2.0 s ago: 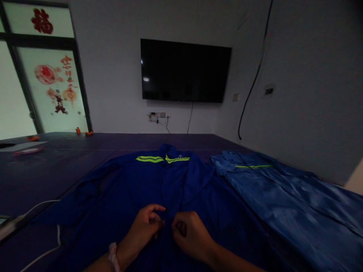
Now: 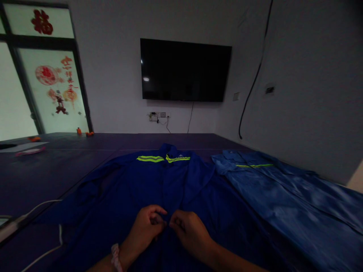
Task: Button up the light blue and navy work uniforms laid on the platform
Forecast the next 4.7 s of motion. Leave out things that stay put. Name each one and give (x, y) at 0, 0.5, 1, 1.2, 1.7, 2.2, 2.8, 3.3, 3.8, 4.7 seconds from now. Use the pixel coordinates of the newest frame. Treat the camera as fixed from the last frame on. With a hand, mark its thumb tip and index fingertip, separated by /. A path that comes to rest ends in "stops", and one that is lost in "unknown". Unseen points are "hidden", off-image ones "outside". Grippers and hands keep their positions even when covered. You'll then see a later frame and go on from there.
left hand: (165, 225)/(167, 216) (169, 229)/(168, 215) (166, 232)/(169, 216) (166, 232)/(170, 218) (164, 230)/(172, 220) (171, 227)/(171, 218) outside/(180, 221) outside/(188, 232) outside/(189, 231) (165, 223)/(169, 204)
right hand: (174, 225)/(170, 229) (173, 226)/(171, 228) (172, 225)/(172, 229) (172, 224)/(172, 229) (176, 217)/(173, 226) (172, 227)/(169, 228) outside outside outside (182, 218)/(191, 226)

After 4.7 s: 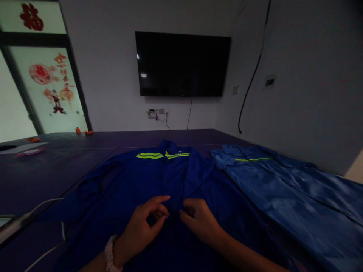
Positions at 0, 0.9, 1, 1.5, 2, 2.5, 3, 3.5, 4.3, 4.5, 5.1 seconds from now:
left hand: (165, 217)/(168, 199) (166, 220)/(168, 208) (165, 220)/(169, 211) (164, 222)/(171, 216) (172, 220)/(170, 219) (173, 213)/(168, 228) (172, 215)/(167, 228) (171, 217)/(168, 228) (169, 225)/(171, 206) (168, 225)/(173, 212) (163, 231)/(172, 223)
right hand: (181, 212)/(190, 219) (172, 214)/(181, 221) (171, 216)/(181, 222) (170, 222)/(183, 224) (172, 216)/(183, 218) (175, 205)/(187, 219) (178, 201)/(191, 218) (174, 214)/(175, 216) (173, 219)/(175, 221) (172, 218)/(175, 221) (170, 222)/(173, 222)

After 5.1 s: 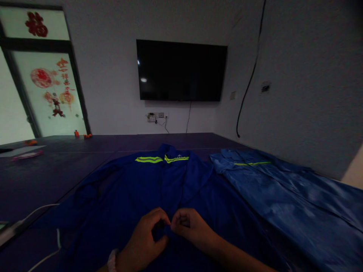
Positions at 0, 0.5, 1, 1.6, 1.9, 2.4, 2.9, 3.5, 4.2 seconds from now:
left hand: (162, 238)/(171, 230) (161, 240)/(169, 231) (162, 238)/(167, 235) (159, 239)/(168, 234) (158, 238)/(168, 233) (158, 238)/(170, 236) (159, 242)/(172, 240) (158, 245)/(173, 243) (162, 232)/(171, 234)
right hand: (169, 228)/(173, 229) (170, 229)/(173, 230) (173, 225)/(173, 226) (174, 237)/(174, 228) (174, 240)/(174, 228) (171, 231)/(174, 228) (169, 224)/(176, 233) (170, 224)/(175, 235) (170, 233)/(170, 234)

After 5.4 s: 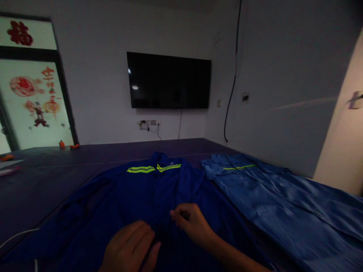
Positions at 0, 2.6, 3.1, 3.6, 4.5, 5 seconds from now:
navy work jacket with neon stripes: (158, 213) outside (290, 158) (265, 205) (259, 203) (259, 203)

